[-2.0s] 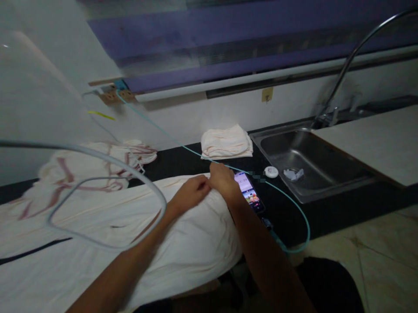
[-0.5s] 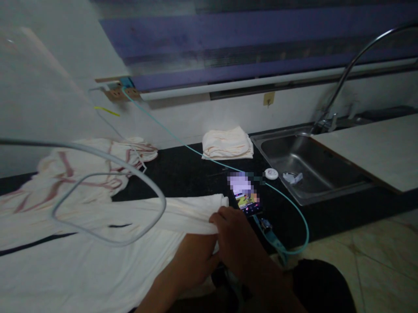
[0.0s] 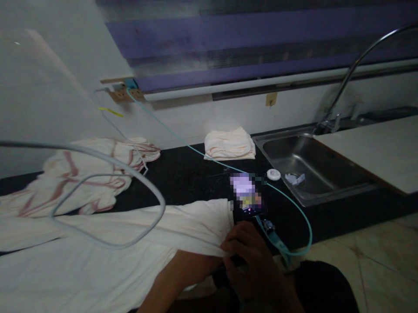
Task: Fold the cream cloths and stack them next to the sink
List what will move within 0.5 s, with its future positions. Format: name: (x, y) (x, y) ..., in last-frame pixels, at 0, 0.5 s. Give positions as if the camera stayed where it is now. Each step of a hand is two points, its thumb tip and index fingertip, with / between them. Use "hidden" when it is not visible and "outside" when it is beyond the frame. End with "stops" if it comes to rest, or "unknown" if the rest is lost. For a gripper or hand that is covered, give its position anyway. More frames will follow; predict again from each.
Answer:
left hand: (219, 253)/(228, 252) (168, 227)/(170, 225)
right hand: (230, 255)/(222, 256) (223, 248)/(220, 257)

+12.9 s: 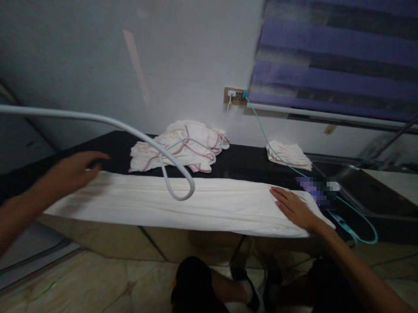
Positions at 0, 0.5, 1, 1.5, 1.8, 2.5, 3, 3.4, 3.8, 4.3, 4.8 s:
right hand: (278, 203)/(270, 192) (289, 197)/(280, 196) (308, 205)/(306, 214) (320, 229)/(323, 216) (316, 226)/(311, 219) unknown

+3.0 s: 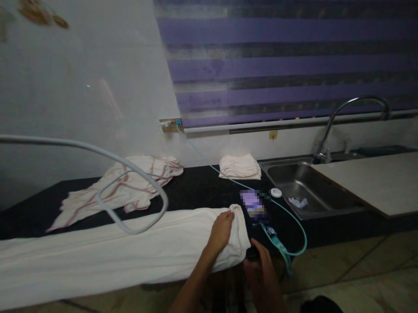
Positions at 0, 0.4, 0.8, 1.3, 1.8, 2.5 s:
cream trousers with pink cuffs: (111, 256) (113, 253) (119, 253) stops
left hand: (230, 212)/(237, 219) (248, 229)/(241, 232) (237, 261)/(240, 247) (234, 240)/(237, 241) (235, 236)/(238, 236) (237, 261)/(241, 240)
right hand: (247, 259)/(251, 242) (252, 250)/(249, 239) (247, 259)/(248, 245) (245, 248)/(247, 246) (245, 247)/(245, 250) (243, 252)/(246, 255)

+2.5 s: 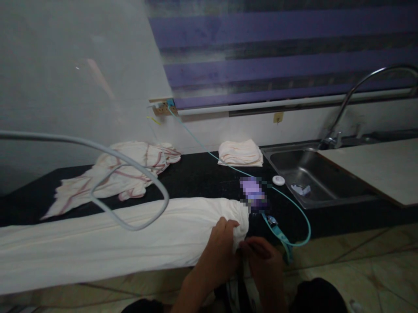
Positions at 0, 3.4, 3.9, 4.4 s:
left hand: (234, 250)/(239, 230) (148, 215)/(166, 205) (185, 220)/(183, 200) (196, 217)/(199, 206)
right hand: (241, 243)/(243, 245) (167, 230)/(172, 211) (165, 240)/(170, 212) (183, 233)/(183, 208)

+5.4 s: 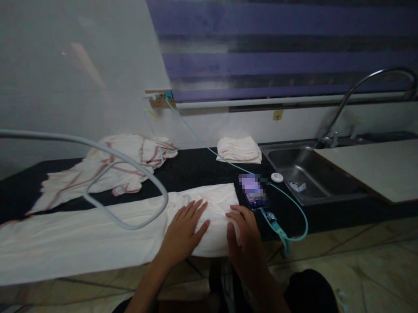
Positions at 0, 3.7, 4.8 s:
cream trousers with pink cuffs: (121, 235) (138, 233) (141, 233)
left hand: (207, 223)/(207, 204) (128, 192)/(139, 189) (193, 248)/(198, 216)
right hand: (230, 225)/(226, 215) (171, 230)/(177, 213) (195, 224)/(192, 211)

